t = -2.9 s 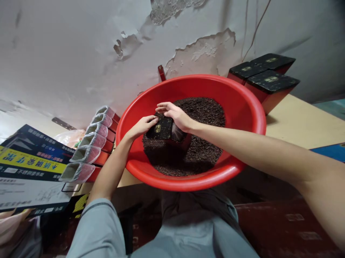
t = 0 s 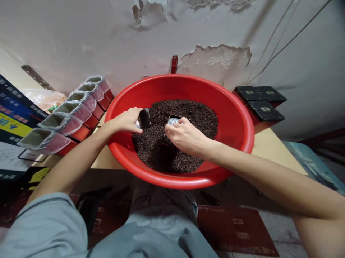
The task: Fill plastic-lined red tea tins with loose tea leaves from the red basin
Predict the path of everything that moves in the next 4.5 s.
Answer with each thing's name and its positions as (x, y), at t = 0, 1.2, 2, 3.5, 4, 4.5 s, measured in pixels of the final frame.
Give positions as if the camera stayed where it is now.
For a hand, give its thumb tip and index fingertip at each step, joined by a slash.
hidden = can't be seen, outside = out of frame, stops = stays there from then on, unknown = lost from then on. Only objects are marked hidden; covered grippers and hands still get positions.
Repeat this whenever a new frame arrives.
red tea tin with plastic liner: (174, 132) (176, 136) (180, 138) (143, 164) (183, 101) hidden
black tin lid: (143, 119) (185, 127) (186, 126) (111, 142) hidden hidden
left hand: (142, 131)/(145, 115) (189, 135)/(169, 117) (190, 138)/(175, 115) (166, 104)/(172, 90) unknown
right hand: (167, 137)/(170, 138) (185, 140)/(184, 140) (185, 117)/(176, 122) unknown

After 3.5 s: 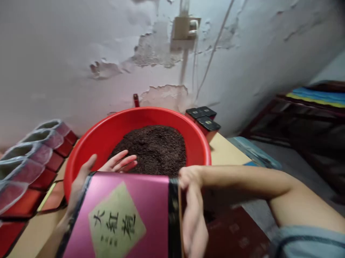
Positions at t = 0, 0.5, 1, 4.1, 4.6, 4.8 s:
red tea tin with plastic liner: (124, 217) (156, 145) hidden (221, 133) stops
black tin lid: (77, 214) (113, 141) hidden (216, 122) stops
red tea tin with plastic liner: (11, 215) hidden hidden (78, 131) (132, 154) (133, 154)

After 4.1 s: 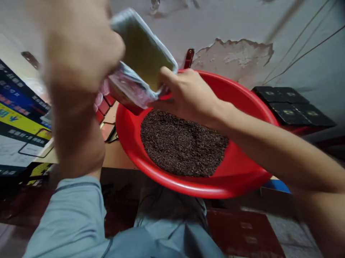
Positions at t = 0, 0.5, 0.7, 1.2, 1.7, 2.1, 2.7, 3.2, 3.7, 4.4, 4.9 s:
red tea tin with plastic liner: (139, 64) (167, 119) (168, 120) (169, 119) (169, 118) (168, 118) (168, 120) (170, 121) (172, 121) stops
right hand: (147, 107)/(152, 90) (177, 117)/(180, 121) (178, 116)/(179, 120) (180, 118)/(186, 114) (181, 132)/(180, 132) (180, 123)/(175, 124) (183, 138)/(177, 137) (194, 95)/(192, 103) (187, 93)/(182, 100) (187, 95)/(182, 100) (182, 92)/(182, 97)

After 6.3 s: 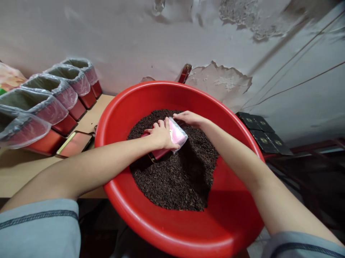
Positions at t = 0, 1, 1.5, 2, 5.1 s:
red tea tin with plastic liner: (168, 139) (168, 139) (168, 139) (167, 139) (174, 167)
left hand: (180, 149)/(169, 116) (181, 149)/(169, 117) (180, 149)/(170, 118) (176, 151)/(168, 117) (163, 110)/(159, 110)
right hand: (170, 113)/(172, 121) (180, 116)/(180, 118) (176, 118)/(175, 123) (180, 118)/(172, 127) (171, 111)/(169, 113)

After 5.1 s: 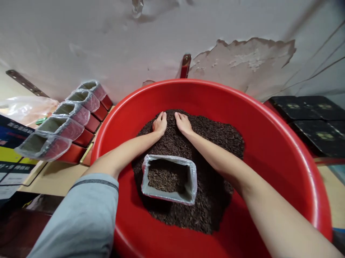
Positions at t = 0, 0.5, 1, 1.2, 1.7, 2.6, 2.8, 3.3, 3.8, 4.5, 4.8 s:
red tea tin with plastic liner: (169, 180) (169, 180) (169, 180) (169, 180) (169, 180) (171, 165) (173, 164) (172, 172) stops
left hand: (164, 113)/(163, 113) (168, 102)/(170, 106) (169, 100)/(172, 110) (159, 127)/(165, 133) (162, 176)/(172, 169) (172, 182)/(169, 145) (174, 184)/(171, 147) (174, 178)/(170, 145) (181, 132)/(169, 125) (173, 141)/(179, 128) (173, 142)/(182, 126)
right hand: (174, 113)/(174, 114) (181, 103)/(175, 106) (192, 103)/(179, 105) (181, 130)/(177, 126) (177, 183)/(171, 171) (175, 186)/(173, 142) (176, 189)/(172, 145) (185, 174)/(179, 138) (186, 138)/(195, 134) (183, 142)/(181, 128) (187, 141)/(184, 122)

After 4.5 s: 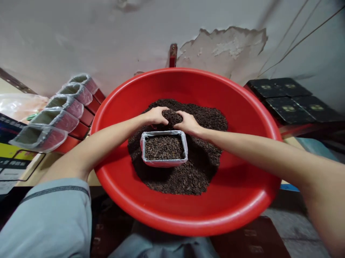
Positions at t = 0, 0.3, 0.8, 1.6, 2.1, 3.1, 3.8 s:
left hand: (166, 124)/(170, 113) (163, 119)/(171, 106) (153, 137)/(168, 125) (156, 161)/(159, 130) (149, 169)/(148, 121) (149, 169)/(153, 163) (143, 154)/(150, 147)
right hand: (175, 126)/(172, 113) (176, 117)/(173, 102) (170, 140)/(169, 122) (166, 162)/(156, 138) (172, 168)/(158, 137) (153, 173)/(133, 150) (176, 132)/(175, 140)

